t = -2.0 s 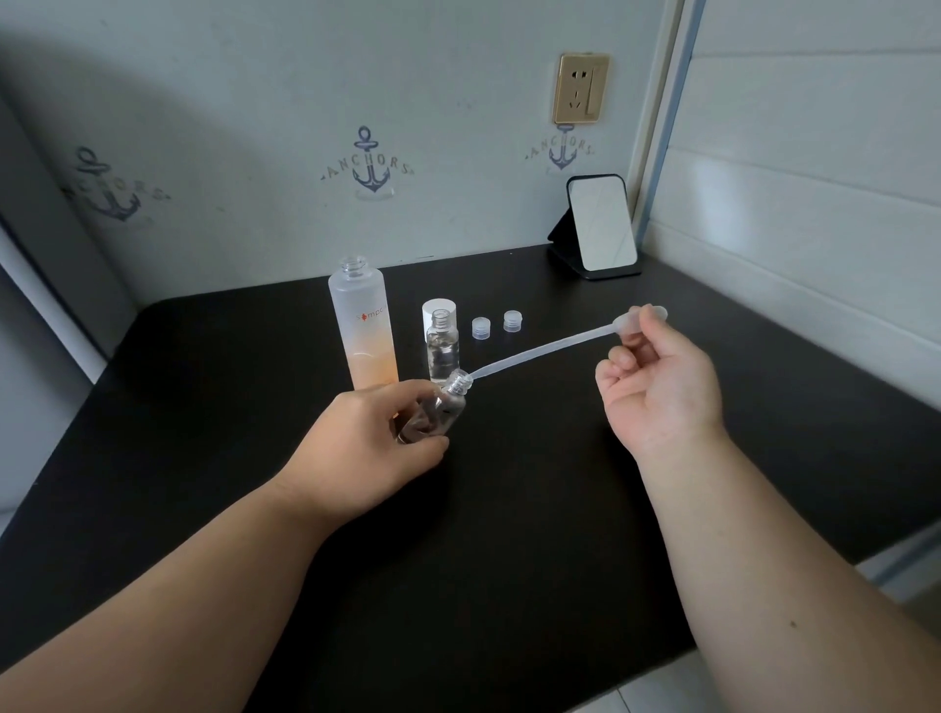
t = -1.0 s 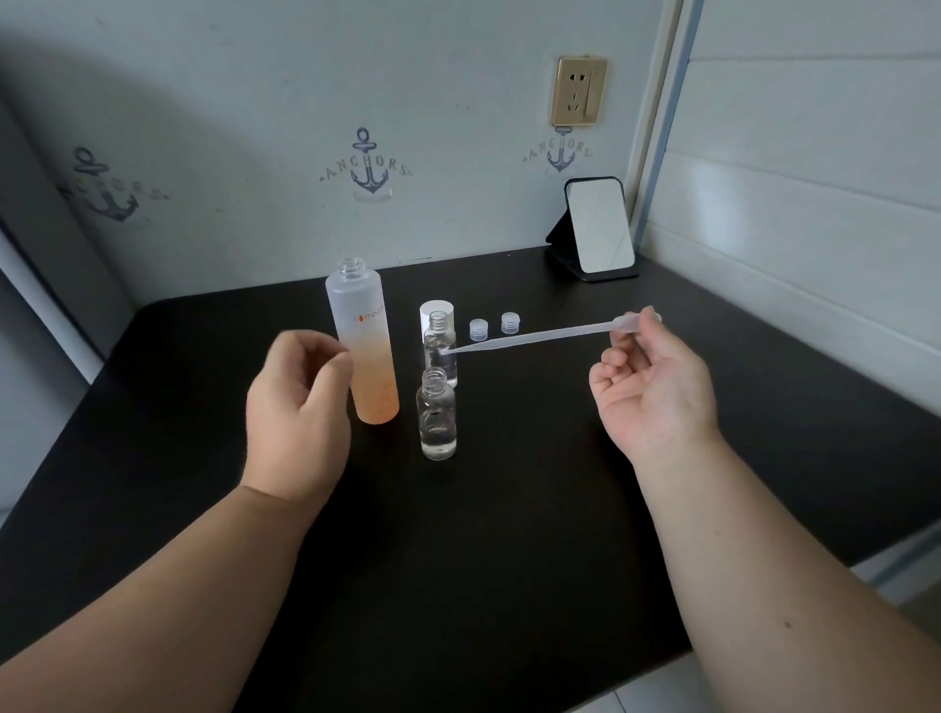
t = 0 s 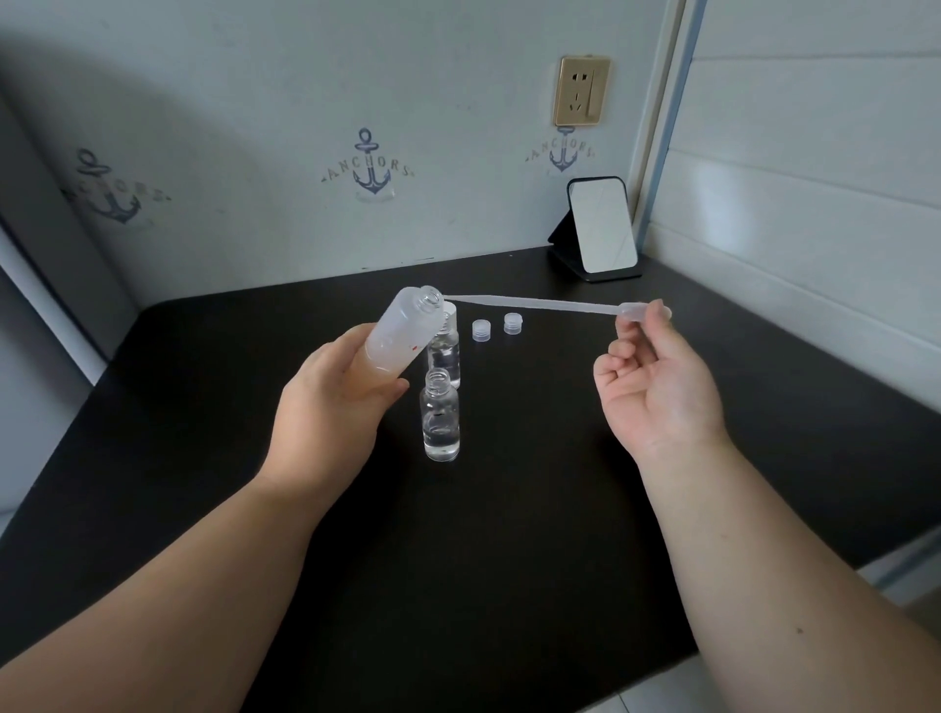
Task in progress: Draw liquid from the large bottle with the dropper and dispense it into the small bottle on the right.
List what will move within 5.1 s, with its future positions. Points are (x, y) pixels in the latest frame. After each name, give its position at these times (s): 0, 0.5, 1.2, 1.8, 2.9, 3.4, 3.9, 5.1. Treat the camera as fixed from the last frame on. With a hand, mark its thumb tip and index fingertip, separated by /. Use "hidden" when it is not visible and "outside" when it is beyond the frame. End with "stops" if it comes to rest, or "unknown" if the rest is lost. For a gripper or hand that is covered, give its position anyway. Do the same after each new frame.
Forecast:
large frosted orange bottle: (391, 344) (403, 364) (418, 373) (408, 367) (362, 341) stops
translucent plastic dropper: (557, 306) (556, 325) (487, 358) (524, 332) (554, 341) (556, 343) stops
left hand: (396, 379)/(389, 331) (390, 398)/(384, 339) (402, 400)/(398, 347) (392, 399)/(387, 342) (388, 366)/(351, 334) (343, 354)/(324, 323) (439, 430)/(443, 381) (441, 444)/(460, 413)
right hand: (641, 303)/(629, 313) (626, 309)/(630, 312) (527, 348)/(526, 339) (584, 320)/(578, 316) (630, 312)/(634, 316) (628, 313)/(631, 318) (626, 316)/(625, 320) (623, 312)/(631, 314)

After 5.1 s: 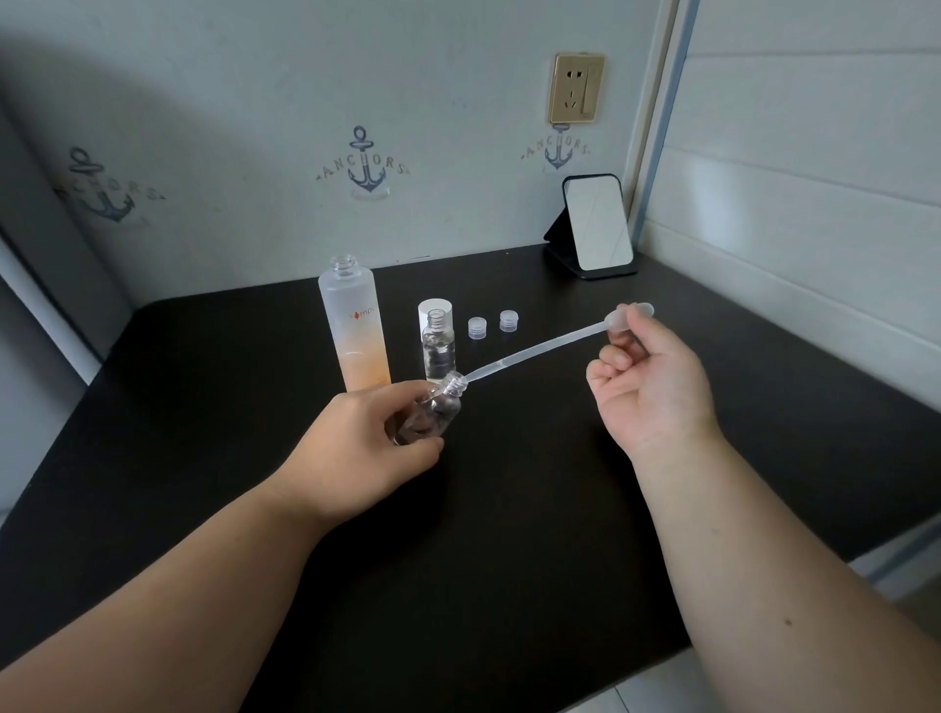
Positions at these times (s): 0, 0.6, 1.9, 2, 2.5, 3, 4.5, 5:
large frosted orange bottle: (357, 338) (357, 338) (357, 338) (358, 340) (378, 339) (390, 347) (416, 370) (398, 360)
translucent plastic dropper: (554, 344) (561, 344) (556, 330) (554, 326) (547, 299) (551, 310) (496, 349) (542, 321)
left hand: (437, 441)/(456, 410) (441, 442)/(457, 403) (357, 356)/(313, 317) (385, 362)/(332, 316) (397, 375)/(382, 337) (386, 382)/(381, 336) (399, 399)/(394, 346) (383, 392)/(375, 339)
right hand: (618, 309)/(626, 310) (622, 310)/(631, 312) (629, 310)/(621, 316) (625, 310)/(620, 315) (631, 301)/(620, 307) (628, 303)/(629, 311) (546, 332)/(539, 329) (614, 310)/(611, 313)

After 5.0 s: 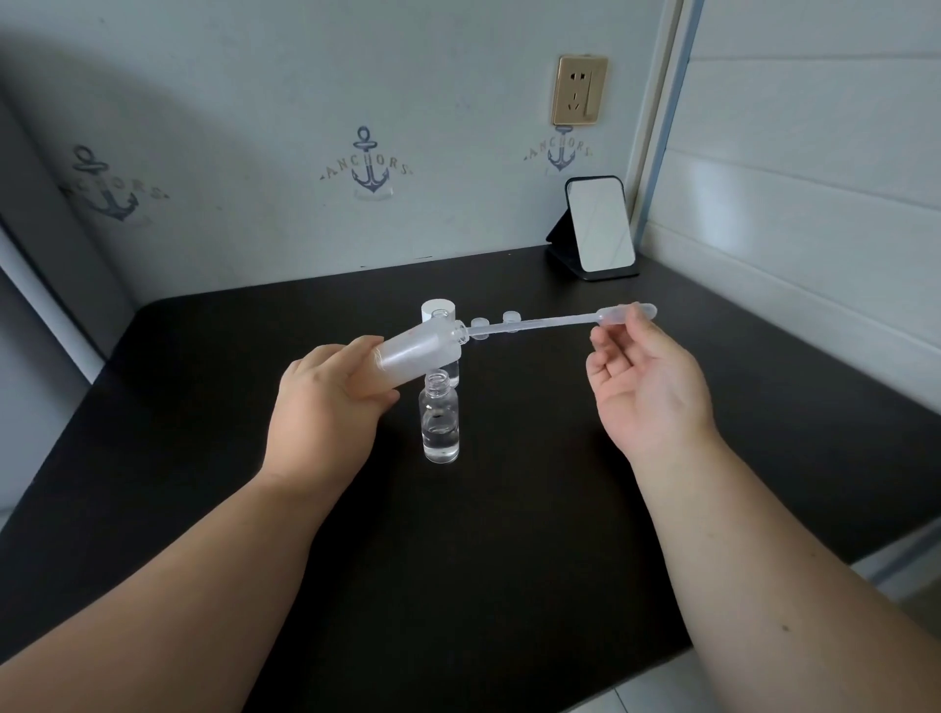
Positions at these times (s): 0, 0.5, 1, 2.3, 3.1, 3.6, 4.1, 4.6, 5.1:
large frosted orange bottle: (401, 360) (359, 330) (351, 336) stops
translucent plastic dropper: (545, 322) (555, 318) (553, 339) (557, 342) (559, 343) (561, 343) (567, 339) (563, 338) (555, 325)
left hand: (386, 392)/(379, 338) (378, 362)/(358, 341) (378, 362)/(342, 336) (460, 448)/(455, 420) (443, 446)/(461, 408) (449, 447)/(466, 400) (457, 444)/(460, 404) (414, 381)/(422, 376) (391, 359)/(344, 319)
right hand: (617, 311)/(615, 314) (631, 311)/(640, 313) (627, 311)/(620, 319) (628, 312)/(632, 318) (622, 311)/(629, 316) (617, 319)/(631, 324) (639, 315)/(633, 319) (636, 313)/(632, 320) (628, 311)/(627, 319)

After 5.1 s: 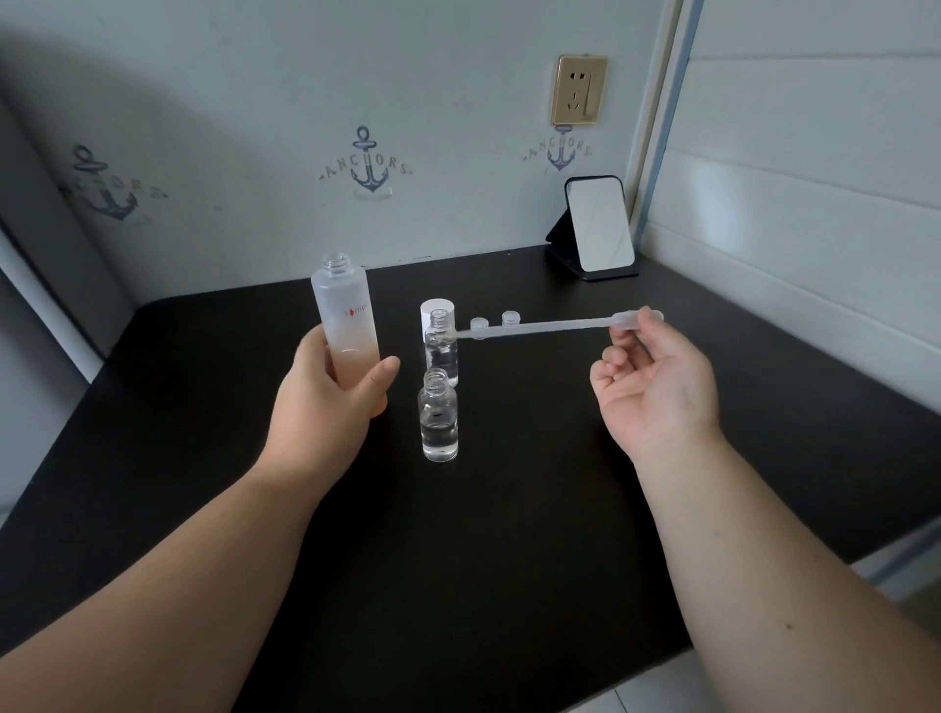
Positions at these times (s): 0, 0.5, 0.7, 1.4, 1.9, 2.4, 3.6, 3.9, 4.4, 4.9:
large frosted orange bottle: (350, 337) (380, 337) (388, 340) (405, 362) (417, 364) (410, 362) (363, 340) stops
translucent plastic dropper: (554, 325) (550, 298) (549, 301) (533, 328) (492, 345) (513, 333) (553, 337) stops
left hand: (390, 359)/(343, 319) (395, 370)/(386, 329) (391, 375)/(385, 329) (386, 393)/(384, 333) (400, 391)/(398, 334) (395, 392)/(388, 333) (392, 364)/(357, 329) (337, 355)/(321, 319) (454, 438)/(449, 390) (449, 439)/(447, 403)
right hand: (627, 311)/(626, 318) (628, 304)/(628, 309) (625, 305)/(625, 310) (593, 319)/(599, 320) (538, 333)/(537, 332) (571, 320)/(564, 319) (629, 310)/(638, 311) (625, 309)/(634, 309) (625, 308)/(627, 312) (628, 307)/(635, 315)

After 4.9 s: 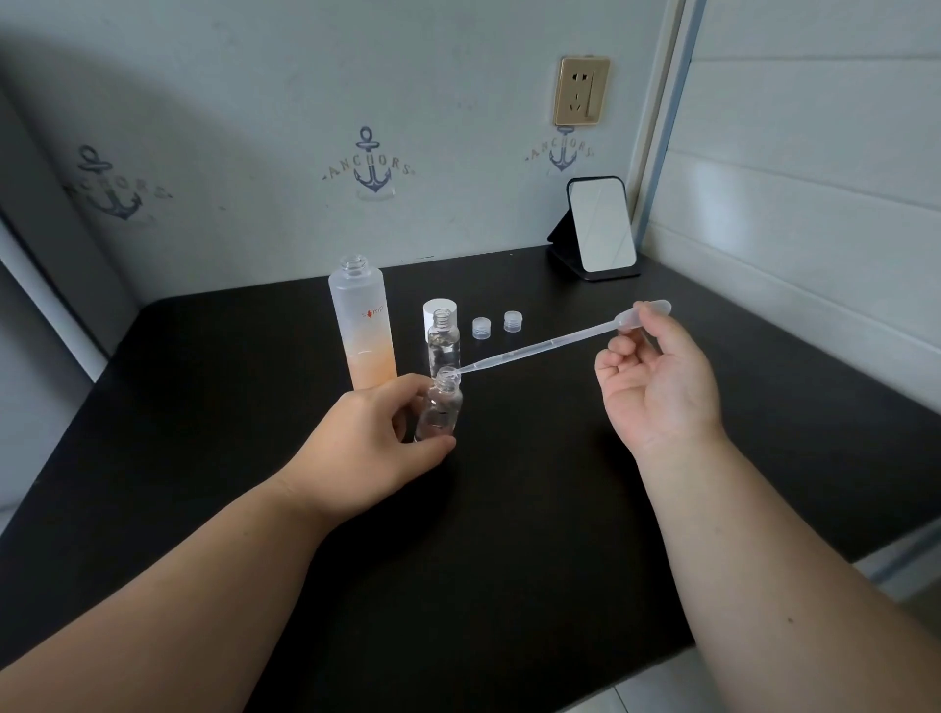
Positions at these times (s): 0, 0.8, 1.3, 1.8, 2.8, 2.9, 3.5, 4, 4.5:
translucent plastic dropper: (563, 338) (564, 340) (563, 334) (558, 326) (523, 282) (529, 278) (541, 287) stops
left hand: (451, 438)/(450, 402) (450, 439)/(451, 404) (454, 440)/(453, 404) (464, 444)/(446, 400) (397, 359)/(378, 322) (392, 359)/(375, 319) (384, 370)/(375, 319) stops
right hand: (630, 307)/(638, 315) (631, 307)/(645, 314) (634, 306)/(644, 310) (632, 306)/(639, 310) (596, 276)/(597, 278) (603, 272)/(606, 276) (608, 269)/(604, 274) (616, 270)/(610, 275) (618, 273)/(614, 276)

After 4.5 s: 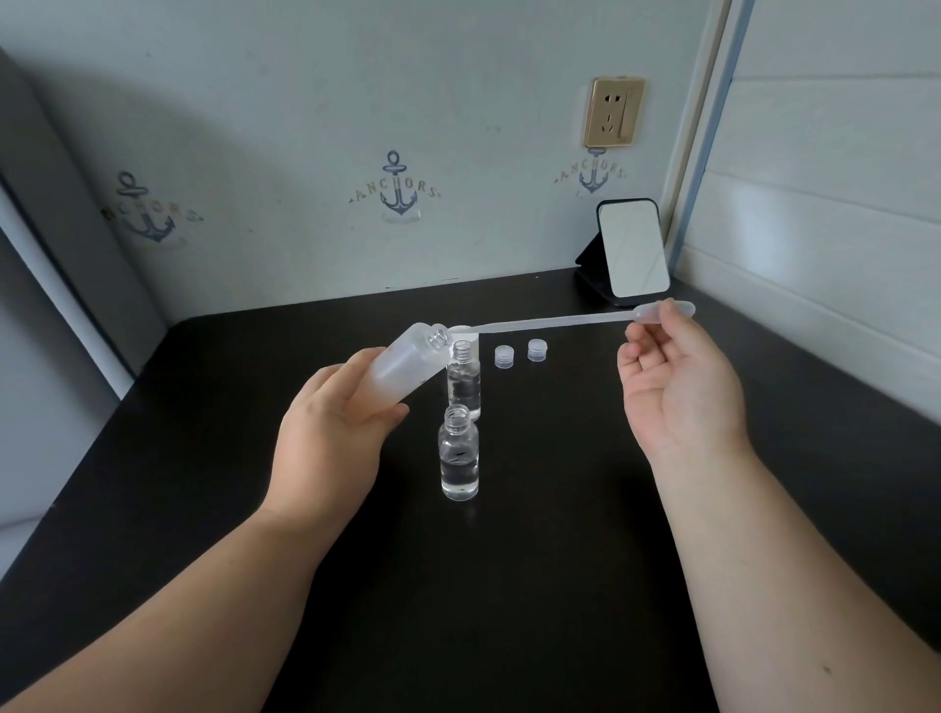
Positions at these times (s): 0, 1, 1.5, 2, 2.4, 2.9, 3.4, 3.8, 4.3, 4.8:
large frosted orange bottle: (390, 379) (420, 391) (418, 390) (403, 383) (367, 363) (378, 372) stops
translucent plastic dropper: (570, 319) (502, 357) (510, 353) (564, 328) (580, 342) (573, 357) stops
left hand: (395, 404)/(391, 355) (414, 418)/(407, 360) (413, 421)/(405, 359) (404, 414)/(389, 354) (394, 387)/(363, 355) (414, 394)/(369, 354) (408, 422)/(422, 400) (473, 479)/(469, 442) (463, 475)/(467, 435) (465, 474)/(468, 435)
right hand: (653, 308)/(649, 312) (546, 339)/(549, 336) (566, 331)/(558, 333) (638, 309)/(637, 317) (660, 310)/(665, 316) (647, 312)/(646, 324) (650, 311)/(651, 324) (653, 307)/(652, 322) (649, 311)/(651, 324) (647, 316)/(656, 322)

